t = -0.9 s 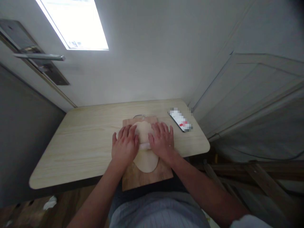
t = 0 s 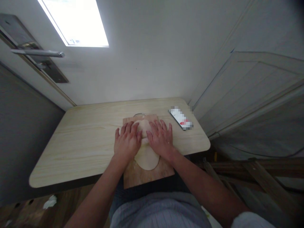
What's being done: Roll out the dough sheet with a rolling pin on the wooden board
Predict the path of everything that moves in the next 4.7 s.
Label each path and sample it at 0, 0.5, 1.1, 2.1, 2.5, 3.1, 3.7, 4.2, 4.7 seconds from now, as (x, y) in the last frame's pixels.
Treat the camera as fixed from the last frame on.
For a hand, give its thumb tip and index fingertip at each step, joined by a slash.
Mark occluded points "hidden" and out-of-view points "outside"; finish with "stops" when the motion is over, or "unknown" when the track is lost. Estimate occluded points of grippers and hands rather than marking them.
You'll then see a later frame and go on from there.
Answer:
wooden rolling pin: (144, 135) (143, 138) (142, 132) (143, 135) (143, 133) (143, 130) (142, 127) (142, 124) (141, 123)
left hand: (140, 132)/(139, 123) (139, 126)/(138, 120) (137, 117)/(136, 116) (137, 128)/(135, 122) (138, 128)/(135, 119) (138, 121)/(136, 118) (137, 118)/(135, 117) (135, 113)/(134, 116) (135, 110)/(133, 113)
right hand: (148, 131)/(150, 123) (147, 126)/(148, 117) (146, 117)/(149, 112) (148, 123)/(150, 118) (149, 127)/(152, 122) (147, 120)/(150, 116) (147, 115)/(150, 115) (146, 113)/(150, 113) (146, 110)/(151, 110)

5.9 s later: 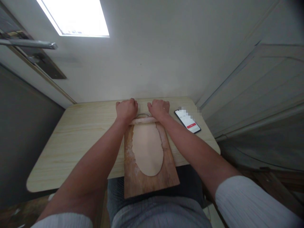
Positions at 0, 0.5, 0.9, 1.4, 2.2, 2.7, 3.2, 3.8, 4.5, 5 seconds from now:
wooden rolling pin: (143, 120) (143, 120) (144, 121) (145, 125) (147, 135) (146, 130) (145, 126) (144, 122) (145, 123) (145, 126)
left hand: (136, 101)/(133, 105) (136, 100)/(133, 104) (136, 102)/(134, 106) (137, 111)/(136, 114) (141, 132)/(139, 122) (142, 123)/(139, 118) (140, 116)/(137, 119) (138, 107)/(135, 111) (138, 110)/(136, 109) (141, 117)/(137, 110)
right hand: (149, 103)/(154, 106) (149, 101)/(154, 104) (150, 103)/(154, 107) (151, 110)/(155, 110) (153, 129)/(157, 119) (150, 121)/(155, 114) (149, 115)/(155, 115) (148, 108)/(154, 111) (149, 109)/(154, 108) (149, 114)/(155, 109)

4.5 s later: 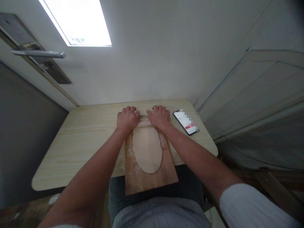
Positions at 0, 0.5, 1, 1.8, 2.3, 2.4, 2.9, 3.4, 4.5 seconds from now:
wooden rolling pin: (144, 124) (145, 127) (146, 131) (146, 139) (146, 133) (146, 133) (145, 128) (145, 131) (146, 139)
left hand: (137, 112)/(136, 111) (141, 118)/(137, 112) (142, 129)/(139, 121) (138, 128)/(135, 122) (138, 120)/(135, 117) (137, 118)/(135, 116) (137, 110)/(134, 112) (138, 116)/(135, 114) (140, 130)/(137, 122)
right hand: (148, 110)/(154, 109) (148, 116)/(154, 110) (149, 127)/(155, 118) (152, 126)/(155, 119) (149, 117)/(155, 114) (149, 115)/(155, 113) (149, 108)/(154, 109) (150, 112)/(156, 111) (151, 127)/(156, 120)

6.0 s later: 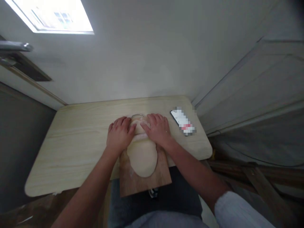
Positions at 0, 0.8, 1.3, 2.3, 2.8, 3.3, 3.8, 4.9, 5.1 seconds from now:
wooden rolling pin: (140, 137) (142, 135) (142, 129) (145, 134) (145, 129) (148, 127) (145, 123) (148, 128) (148, 129)
left hand: (134, 126)/(131, 120) (133, 124)/(129, 121) (135, 119)/(132, 116) (137, 134)/(134, 128) (133, 135)/(132, 129) (139, 118)/(136, 113) (138, 112)/(136, 111) (140, 122)/(138, 116) (141, 124)/(137, 117)
right hand: (142, 124)/(148, 117) (145, 122)/(150, 117) (146, 117)/(150, 112) (154, 130)/(156, 127) (156, 132)/(159, 126) (154, 116)/(154, 113) (152, 111)/(152, 107) (153, 120)/(156, 113) (153, 122)/(156, 114)

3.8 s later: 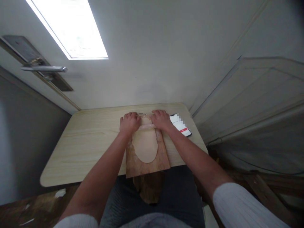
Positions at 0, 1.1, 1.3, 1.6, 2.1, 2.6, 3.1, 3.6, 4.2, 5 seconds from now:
wooden rolling pin: (146, 127) (147, 131) (147, 132) (147, 135) (148, 138) (147, 136) (146, 135) (147, 137) (148, 141) (148, 145)
left hand: (139, 117)/(138, 116) (141, 125)/(139, 120) (141, 126)/(139, 120) (142, 130)/(140, 124) (142, 136)/(139, 128) (140, 133)/(136, 123) (140, 126)/(137, 120) (141, 130)/(137, 122) (142, 134)/(139, 126) (144, 143)/(141, 134)
right hand: (151, 116)/(152, 113) (152, 123)/(155, 118) (152, 125)/(155, 119) (153, 128)/(155, 124) (154, 135)/(157, 128) (153, 131)/(156, 125) (150, 125)/(155, 119) (151, 130)/(155, 125) (152, 134)/(157, 129) (154, 143)/(158, 133)

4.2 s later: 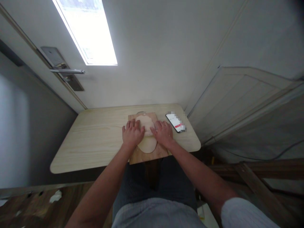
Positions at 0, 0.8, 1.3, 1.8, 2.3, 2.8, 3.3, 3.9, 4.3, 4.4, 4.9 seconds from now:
wooden rolling pin: (148, 134) (148, 136) (149, 138) (149, 142) (149, 147) (149, 145) (148, 141) (148, 137) (147, 136) (147, 135) (146, 132)
left hand: (143, 127)/(140, 121) (145, 134)/(142, 128) (145, 138)/(143, 131) (144, 146)/(142, 135) (144, 155)/(142, 143) (145, 152)/(142, 139) (145, 145)/(142, 134) (144, 135)/(141, 128) (144, 132)/(141, 125) (143, 130)/(141, 124) (143, 125)/(140, 120)
right hand: (151, 127)/(156, 124) (153, 134)/(157, 127) (154, 139)/(159, 129) (156, 148)/(161, 135) (158, 157)/(163, 143) (157, 151)/(162, 139) (155, 144)/(160, 133) (153, 135)/(157, 127) (152, 131)/(155, 124) (152, 129)/(155, 123) (150, 124)/(153, 120)

